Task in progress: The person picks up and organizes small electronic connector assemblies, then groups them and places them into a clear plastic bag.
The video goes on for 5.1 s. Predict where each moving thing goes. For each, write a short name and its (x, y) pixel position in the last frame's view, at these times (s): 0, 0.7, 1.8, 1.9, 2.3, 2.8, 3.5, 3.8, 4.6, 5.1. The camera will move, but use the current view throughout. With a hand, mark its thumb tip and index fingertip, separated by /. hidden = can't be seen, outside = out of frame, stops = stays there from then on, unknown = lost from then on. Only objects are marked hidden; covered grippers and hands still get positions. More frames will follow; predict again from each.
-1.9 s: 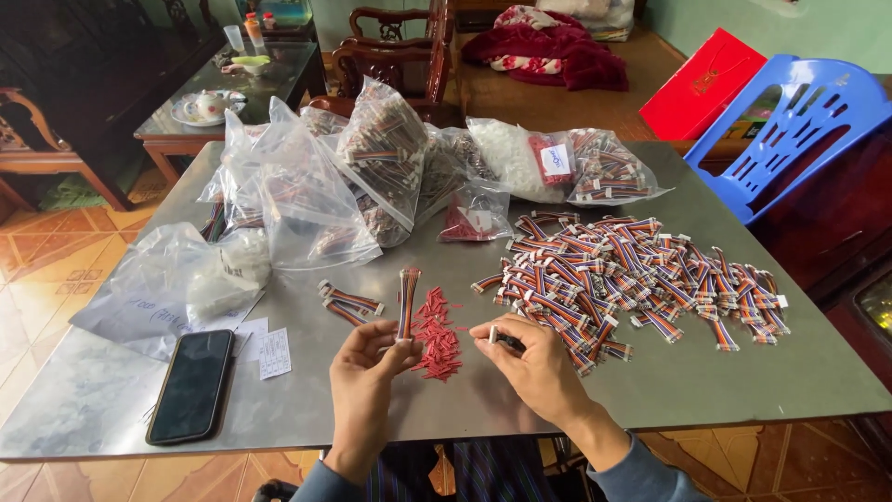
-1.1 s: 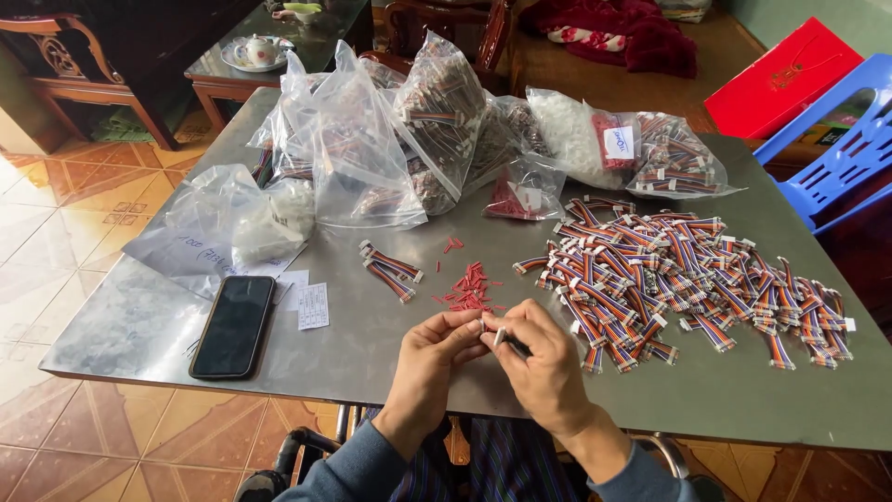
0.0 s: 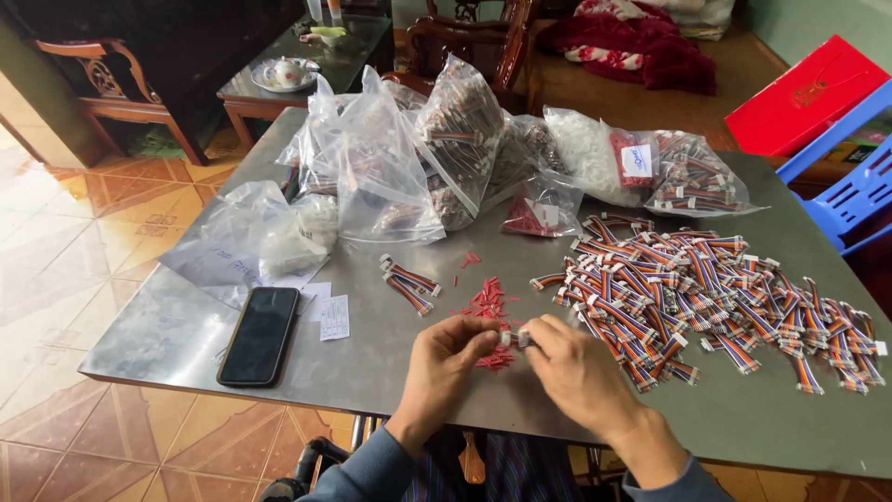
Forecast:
black lead with white plug: (527, 339) (535, 300) (605, 323) (568, 334) (521, 353) (508, 344) (576, 297) (551, 310) (570, 330) (533, 344)
striped ribbon cable: (407, 294) hidden (507, 314) (508, 316) (496, 334) (498, 342) hidden hidden hidden hidden
striped ribbon cable: (408, 290) (408, 290) (408, 290) (408, 290) (408, 290) (408, 290) (408, 290) (422, 307) (486, 293) (501, 325)
left hand: (496, 335)/(499, 329) (433, 292)/(445, 278) (471, 327)/(474, 315) (475, 328)/(477, 316) (488, 336)/(491, 328) (491, 339)/(494, 333) (396, 303)/(419, 279) (389, 311)/(406, 305) (458, 314)/(461, 298) (482, 327)/(483, 319)
right hand: (531, 345)/(537, 353) (530, 306)/(522, 296) (567, 316)/(564, 307) (544, 328)/(540, 305) (497, 348)/(495, 331) (511, 342)/(531, 366) (585, 312)/(586, 309) (550, 321)/(547, 312) (556, 331)/(541, 329) (525, 340)/(513, 316)

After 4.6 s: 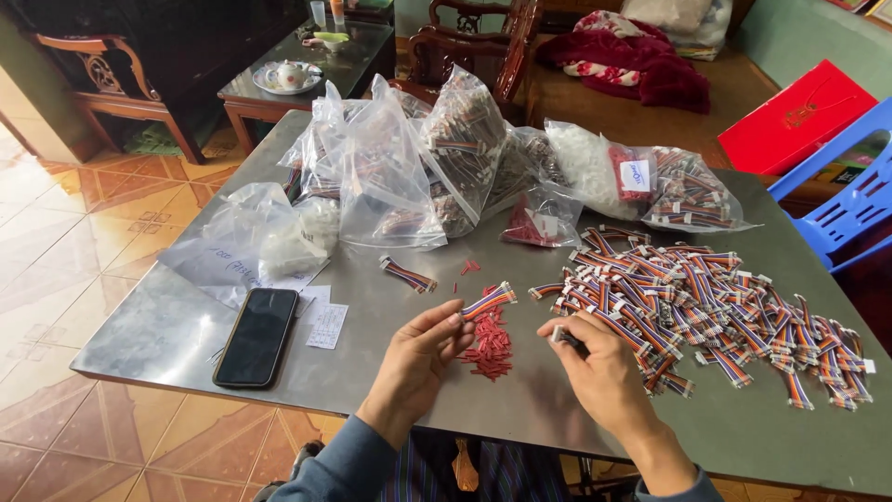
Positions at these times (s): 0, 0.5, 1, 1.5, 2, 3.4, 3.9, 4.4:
black lead with white plug: (569, 340) (533, 354) (514, 356) (539, 328) (559, 305) (567, 343) (527, 354) (523, 340)
striped ribbon cable: (486, 301) (502, 334) (489, 343) (503, 338) hidden hidden hidden hidden
striped ribbon cable: (406, 276) (406, 276) (406, 276) (406, 276) hidden (479, 289) (501, 340) (510, 339)
left hand: (458, 322)/(461, 305) (482, 335)/(483, 327) (488, 339)/(494, 332) (497, 345)/(500, 343) (434, 303)/(433, 278) (451, 309)/(454, 297) (497, 338)/(496, 332) (497, 338)/(497, 333)
right hand: (554, 341)/(540, 338) (525, 349)/(514, 325) (497, 359)/(487, 323) (511, 350)/(523, 371) (567, 318)/(568, 319) (541, 343)/(526, 340) (522, 346)/(508, 330) (524, 346)/(541, 369)

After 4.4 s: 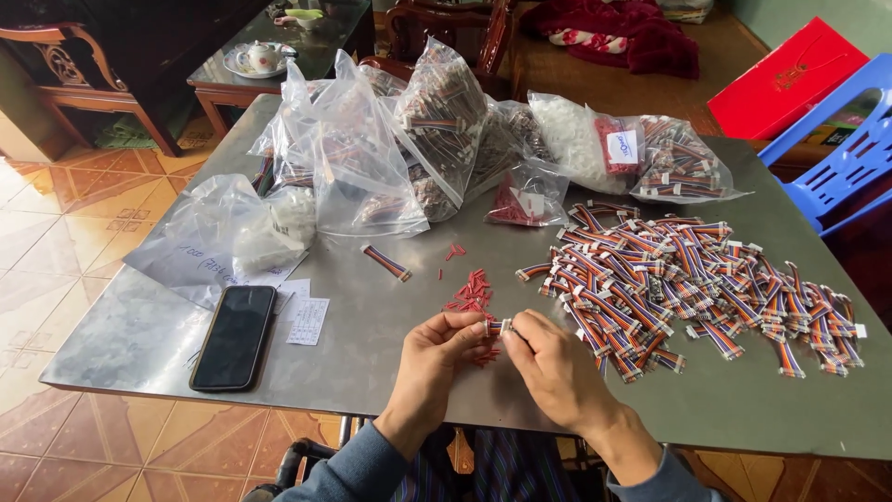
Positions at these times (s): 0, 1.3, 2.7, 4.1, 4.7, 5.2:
black lead with white plug: (509, 326) (555, 306) (469, 260) (510, 330) (511, 320) (570, 308)
striped ribbon cable: (495, 326) (524, 305) hidden hidden hidden hidden
striped ribbon cable: (387, 262) (387, 262) (392, 248) (483, 320) (487, 323) (493, 328)
left hand: (482, 326)/(482, 321) (464, 302)/(463, 286) (369, 262)/(367, 256) (473, 319)/(475, 310) (474, 322)/(477, 316) (491, 332)/(492, 329)
right hand: (510, 332)/(528, 355) (558, 314)/(558, 316) (464, 270)/(465, 266) (490, 329)/(486, 313) (503, 331)/(502, 335) (505, 335)/(518, 356)

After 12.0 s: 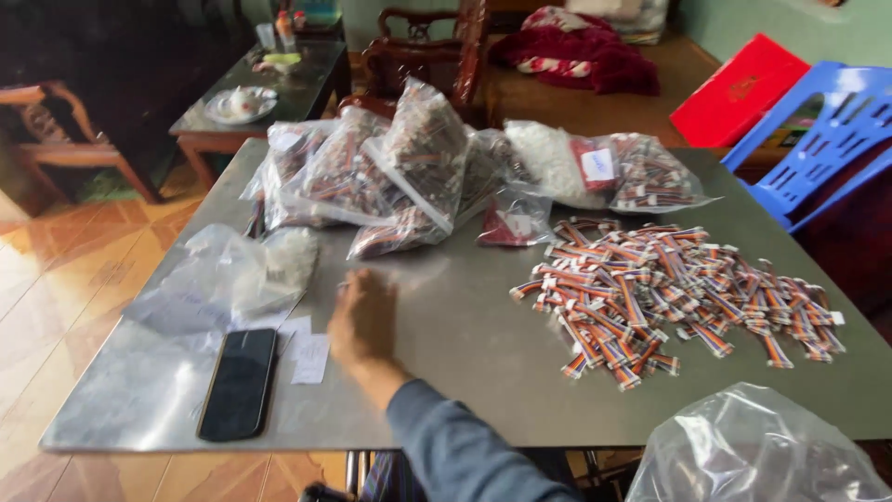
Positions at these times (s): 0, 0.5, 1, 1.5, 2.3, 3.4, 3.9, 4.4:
clear zip bag: (753, 449) (625, 333) (477, 277) (724, 454) outside (520, 362) (429, 324) (429, 324)
bunch of striped ribbon cables: hidden hidden hidden hidden hidden (597, 323) (597, 323) (589, 305)
left hand: outside/(489, 492) (439, 365)/(482, 317) (349, 307)/(358, 292) outside (551, 447)/(561, 427) (362, 340)/(388, 328) (353, 321)/(322, 298) (587, 353)/(571, 326)
right hand: (344, 288)/(347, 279) (383, 277)/(391, 257) (613, 312)/(623, 335) (679, 458)/(625, 372) outside/(674, 440) (658, 392)/(641, 362) (574, 366)/(623, 296) (599, 331)/(627, 291)

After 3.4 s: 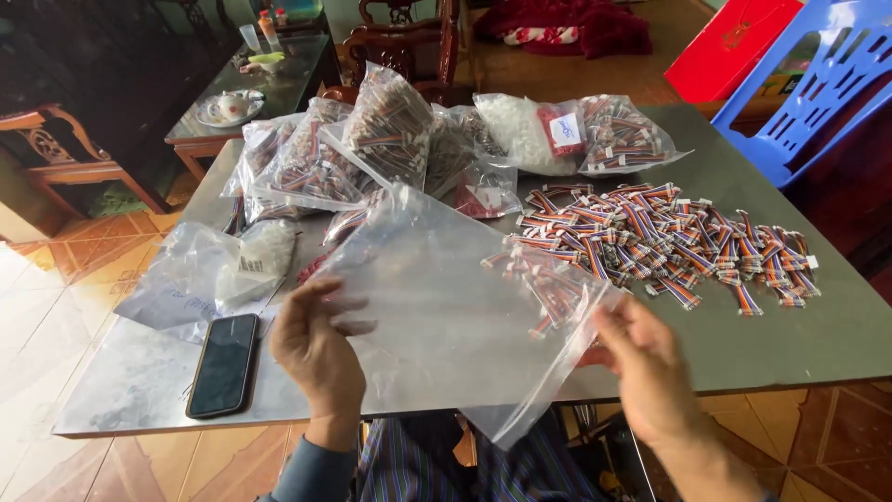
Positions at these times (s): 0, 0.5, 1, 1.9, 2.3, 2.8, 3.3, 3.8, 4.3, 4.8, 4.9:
clear zip bag: (453, 307) (378, 283) stops
bunch of striped ribbon cables: (541, 279) (541, 279) (544, 259) (515, 259) (506, 254) (502, 255) (496, 247) (493, 234) (490, 244) stops
left hand: (316, 300)/(336, 288) (316, 288)/(283, 268) (540, 304)/(529, 281) (521, 258)/(528, 280) (490, 263)/(510, 275) (496, 268)/(506, 272) (506, 263)/(514, 277) (515, 244)/(512, 265) (507, 239)/(510, 255) (492, 239)/(504, 253) (492, 239)/(505, 252)
right hand: (582, 325)/(576, 303) (532, 317)/(573, 247) (559, 284)/(584, 245) (520, 297)/(516, 272) (540, 271)/(547, 239) (541, 263)/(552, 236) (557, 219)/(571, 212) (514, 255)/(509, 244) (530, 272)/(508, 241) (533, 242)/(512, 237) (538, 240)/(518, 233)

